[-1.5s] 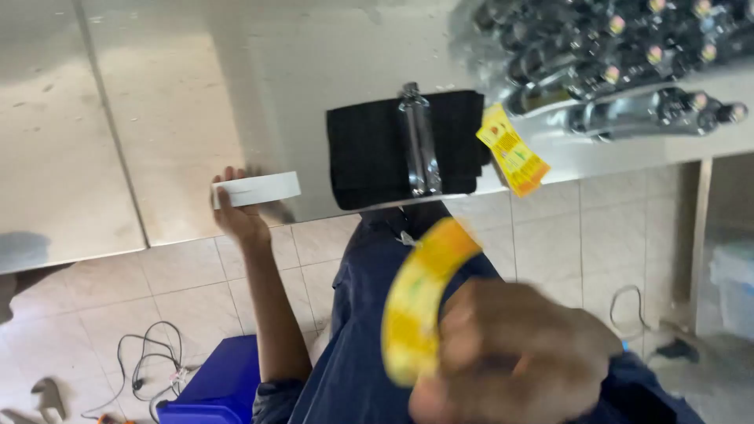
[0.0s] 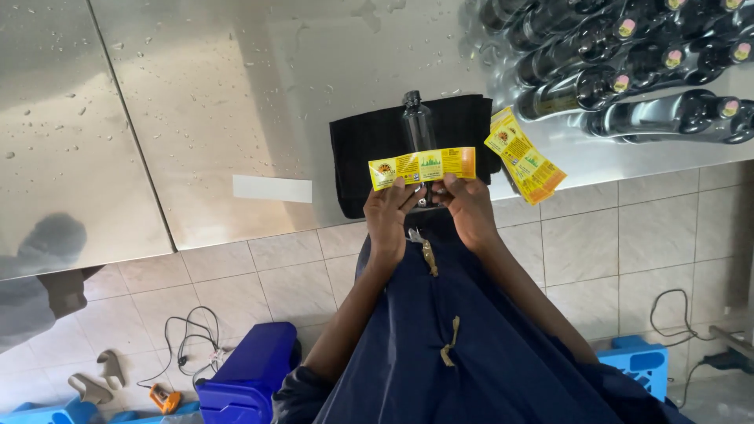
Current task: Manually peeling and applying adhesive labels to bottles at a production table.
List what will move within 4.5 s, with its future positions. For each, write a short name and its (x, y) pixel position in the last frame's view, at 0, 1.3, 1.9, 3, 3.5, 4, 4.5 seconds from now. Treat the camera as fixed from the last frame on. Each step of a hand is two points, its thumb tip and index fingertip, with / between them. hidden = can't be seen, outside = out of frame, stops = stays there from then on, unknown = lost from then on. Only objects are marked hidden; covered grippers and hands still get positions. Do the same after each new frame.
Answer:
yellow adhesive label: (422, 167) (425, 151) (407, 159) (421, 165) (404, 165) (404, 152) (403, 147)
left hand: (401, 183)/(395, 171) (406, 154)/(402, 156) (387, 161)/(380, 158) (402, 165)/(389, 150) (384, 169)/(377, 160) (383, 155)/(381, 158) (382, 151)/(380, 154)
right hand: (445, 173)/(442, 168) (441, 146)/(445, 148) (423, 157)/(427, 153) (430, 167)/(428, 153) (419, 163)/(416, 152) (421, 151)/(423, 149) (419, 144)/(423, 144)

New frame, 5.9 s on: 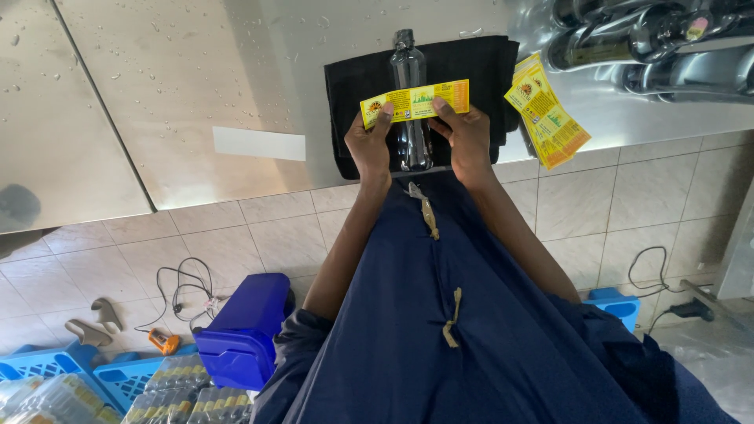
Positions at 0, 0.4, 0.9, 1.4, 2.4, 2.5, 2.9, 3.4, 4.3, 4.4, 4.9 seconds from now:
clear plastic bottle: (410, 94) (410, 94) (410, 94) (413, 95) (446, 91) (452, 91) (463, 103) (437, 133) (376, 198) (374, 204) (405, 159)
yellow adhesive label: (415, 102) (414, 102) (416, 102) (415, 102) (442, 105) (448, 100) (464, 109) (449, 141) (390, 225) (394, 232) (406, 161)
left hand: (392, 108)/(389, 111) (391, 106)/(387, 111) (399, 102)/(396, 111) (410, 88)/(394, 100) (425, 93)/(409, 90) (408, 102)/(410, 96) (408, 170)/(407, 145) (433, 181)/(437, 154) (337, 181)/(396, 155) (327, 187)/(397, 159) (403, 166)/(385, 107)
right hand: (434, 101)/(435, 101) (434, 99)/(435, 100) (428, 97)/(435, 105) (424, 109)/(434, 105) (420, 156)/(424, 122) (424, 163)/(424, 130) (433, 168)/(437, 135) (424, 192)/(439, 146) (407, 209)/(427, 170) (407, 222)/(421, 179) (410, 223)/(422, 167)

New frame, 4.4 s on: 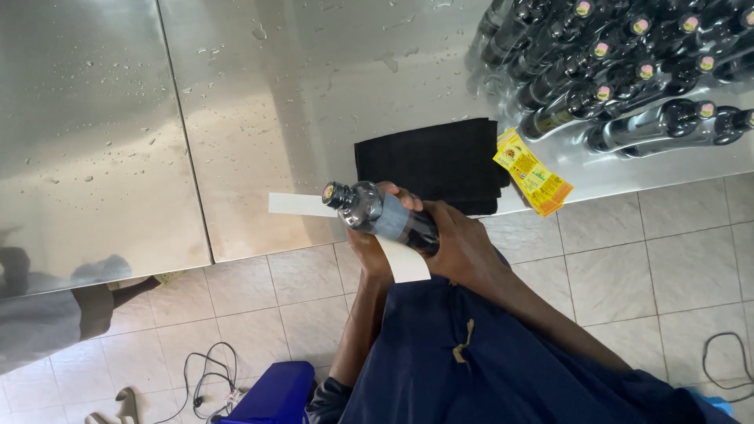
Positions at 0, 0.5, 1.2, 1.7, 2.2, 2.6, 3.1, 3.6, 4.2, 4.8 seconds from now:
clear plastic bottle: (382, 214) (403, 183) (388, 187) (385, 189) (389, 192) (379, 188) (386, 185) (393, 190) (401, 187) (401, 191)
yellow adhesive label: (401, 247) (403, 191) (394, 196) (389, 193) (388, 197) (387, 193) (388, 194) (394, 198) (408, 192) (408, 192)
left hand: (347, 206)/(399, 186) (403, 191)/(392, 157) (392, 178)/(378, 143) (378, 208)/(389, 163) (400, 197)/(387, 168) (404, 206)/(386, 171) (398, 200)/(382, 163) (400, 192)/(346, 151) (421, 201)/(357, 164) (415, 194)/(368, 158)
right hand: (413, 244)/(421, 207) (414, 242)/(423, 202) (407, 244)/(425, 193) (404, 244)/(425, 200) (414, 192)/(421, 189) (415, 216)/(425, 178) (400, 247)/(422, 182) (411, 248)/(431, 190) (426, 239)/(447, 186) (432, 230)/(444, 187)

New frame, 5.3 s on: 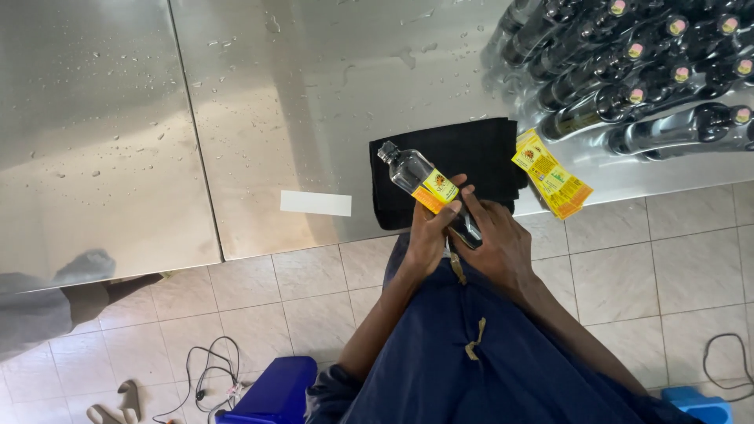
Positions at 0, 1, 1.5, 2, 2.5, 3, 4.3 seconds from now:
clear plastic bottle: (429, 191) (246, 125) (251, 121) stops
yellow adhesive label: (435, 192) (257, 129) stops
clear plastic bottle: (590, 112) (593, 117) (445, 167) (439, 165) stops
yellow adhesive label: (551, 175) (551, 175) (551, 175) (551, 175) (540, 161) (476, 185) (444, 211)
white backing paper strip: hidden hidden hidden hidden hidden (474, 186) (446, 211)
left hand: (458, 205)/(442, 169) (278, 126)/(229, 119) (312, 156)/(268, 157) (431, 188)/(403, 166) (440, 183)/(432, 158) (456, 172)/(451, 160) (445, 187)/(433, 169)
right hand: (451, 229)/(465, 190) (568, 124)/(634, 103) (426, 157)/(451, 129) (486, 169)/(492, 157) (541, 183)/(541, 182) (494, 188)/(498, 170) (474, 188)/(467, 187)

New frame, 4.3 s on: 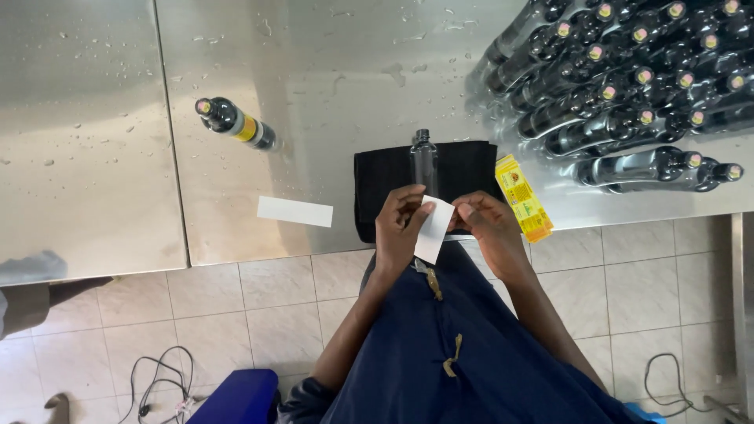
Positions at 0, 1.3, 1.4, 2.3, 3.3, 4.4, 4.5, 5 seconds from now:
yellow adhesive label: (434, 228) (454, 206) (444, 212) (477, 173) (450, 163) (431, 165) stops
white backing paper strip: (434, 228) (426, 217) (417, 222) (308, 208) stops
left hand: (433, 205)/(422, 186) (424, 216)/(431, 201) (410, 211)/(423, 201) (358, 201)/(357, 190) (413, 178)/(404, 180) (399, 183)/(393, 188) stops
right hand: (460, 207)/(453, 205) (434, 216)/(430, 209) (421, 221)/(417, 213) (465, 202)/(465, 196) (445, 179)/(445, 181) (436, 178)/(437, 180) stops

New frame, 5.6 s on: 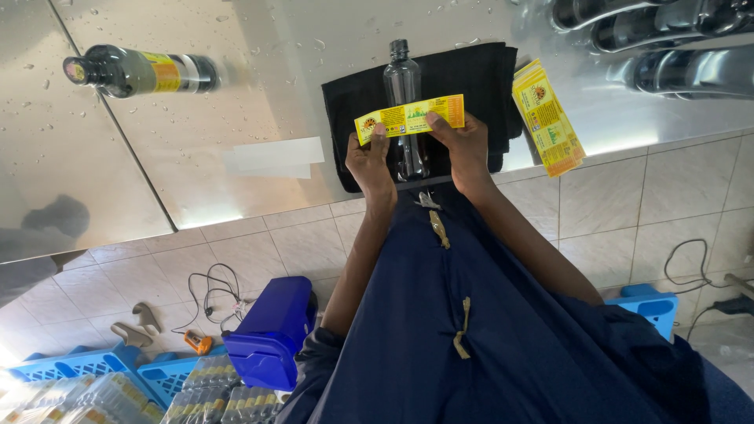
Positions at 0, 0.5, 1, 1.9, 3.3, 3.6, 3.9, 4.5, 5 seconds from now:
clear plastic bottle: (405, 106) (405, 106) (405, 106) (447, 102) (392, 155) (405, 143) (406, 150) (405, 144) (397, 151)
yellow adhesive label: (410, 118) (409, 118) (408, 117) (446, 134) (415, 171) (415, 170) (418, 169) (419, 159) (409, 164)
left hand: (380, 128)/(376, 132) (380, 129)/(376, 133) (381, 124)/(378, 132) (411, 128)/(399, 109) (352, 161)/(365, 115) (424, 184)/(381, 132) (418, 180)/(379, 126) (421, 176)/(372, 118) (398, 177)/(358, 123)
right hand: (427, 116)/(431, 113) (427, 117)/(432, 112) (424, 114)/(430, 113) (412, 190)/(417, 135) (400, 245)/(402, 212) (415, 224)/(431, 172) (414, 226)/(438, 168) (426, 196)/(458, 148) (414, 201)/(447, 154)

